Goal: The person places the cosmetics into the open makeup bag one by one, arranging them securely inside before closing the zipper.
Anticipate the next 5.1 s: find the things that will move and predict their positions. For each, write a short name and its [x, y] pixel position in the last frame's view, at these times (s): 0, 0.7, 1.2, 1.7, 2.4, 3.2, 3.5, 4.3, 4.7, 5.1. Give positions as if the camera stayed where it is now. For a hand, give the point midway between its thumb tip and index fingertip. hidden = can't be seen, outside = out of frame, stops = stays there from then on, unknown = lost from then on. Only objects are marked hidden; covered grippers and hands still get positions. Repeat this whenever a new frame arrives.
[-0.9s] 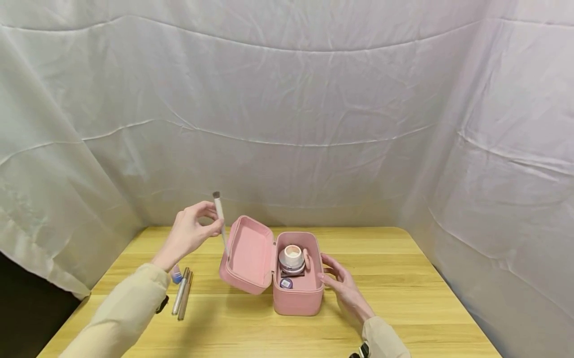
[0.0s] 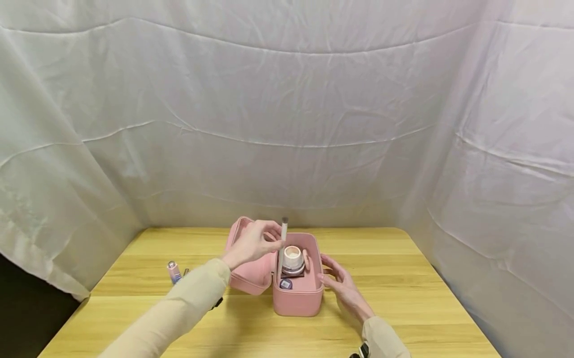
white-handled makeup brush: [283, 245] [293, 270] [294, 276] [304, 279] stops
left hand: [285, 242] [295, 268] [294, 280] [294, 278] [292, 275] [284, 254] [262, 243] [197, 246] [191, 280] [188, 287]

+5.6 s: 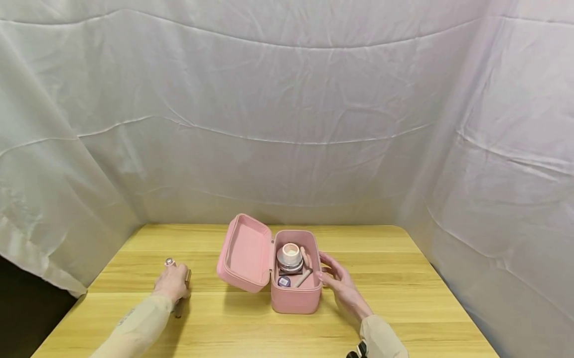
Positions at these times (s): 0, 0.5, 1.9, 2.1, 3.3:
brown cosmetic pen with gold cap: [182, 298] [184, 294] [187, 248] [187, 239] [242, 225]
left hand: [188, 287] [189, 288] [190, 245] [189, 235] [248, 215]

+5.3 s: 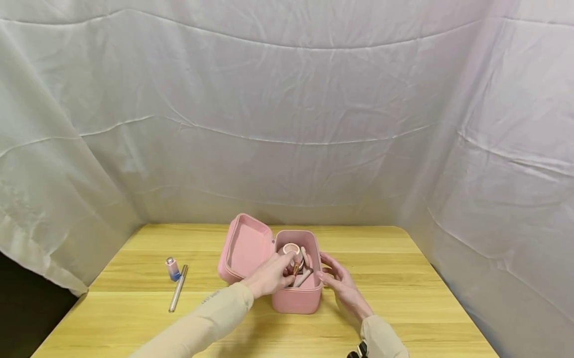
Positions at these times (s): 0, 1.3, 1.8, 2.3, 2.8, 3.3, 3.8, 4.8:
left hand: [298, 271] [296, 265] [295, 259] [277, 243] [218, 218] [186, 253] unknown

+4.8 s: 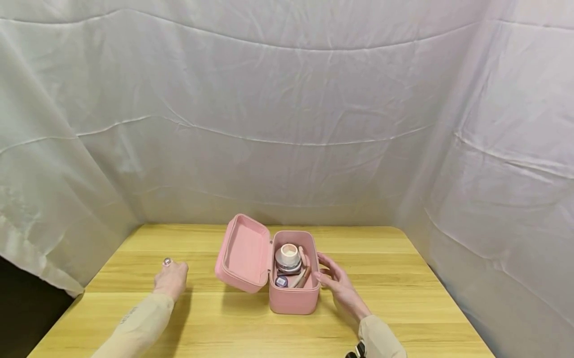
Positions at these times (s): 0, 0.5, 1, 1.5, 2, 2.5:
pale silver cosmetic pen with rose-gold cap: hidden hidden [184, 272] [181, 253] [183, 234] [207, 224]
left hand: [184, 278] [184, 279] [185, 270] [183, 248] [185, 229] [208, 218]

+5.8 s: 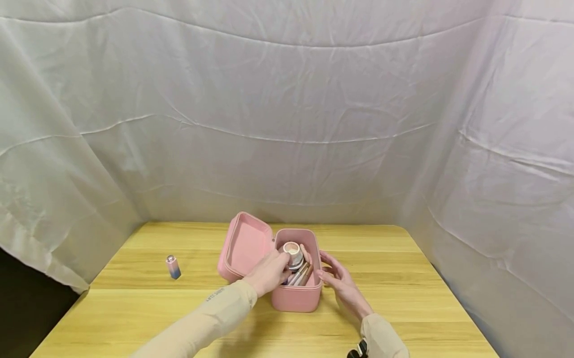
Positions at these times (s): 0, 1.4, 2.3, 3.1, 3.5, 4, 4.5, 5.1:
pink and blue lip gloss tube: [173, 266] [173, 266] [173, 266] [173, 266] [174, 267] [173, 267] [175, 259] [181, 233]
left hand: [291, 270] [287, 241] [186, 219] [177, 251] [178, 257] [175, 258] [174, 244] [182, 217]

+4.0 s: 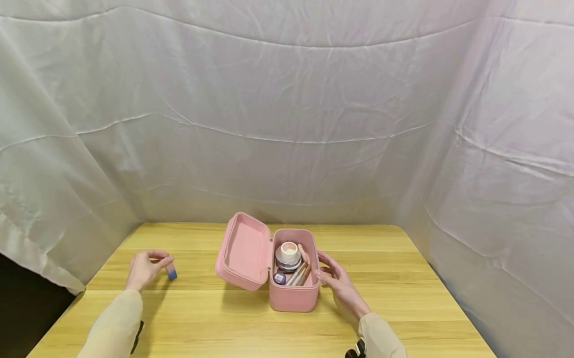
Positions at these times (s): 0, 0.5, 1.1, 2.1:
pink and blue lip gloss tube: [170, 267] [172, 259] [179, 234] [237, 225]
left hand: [172, 258] [172, 245] [179, 217] [238, 208]

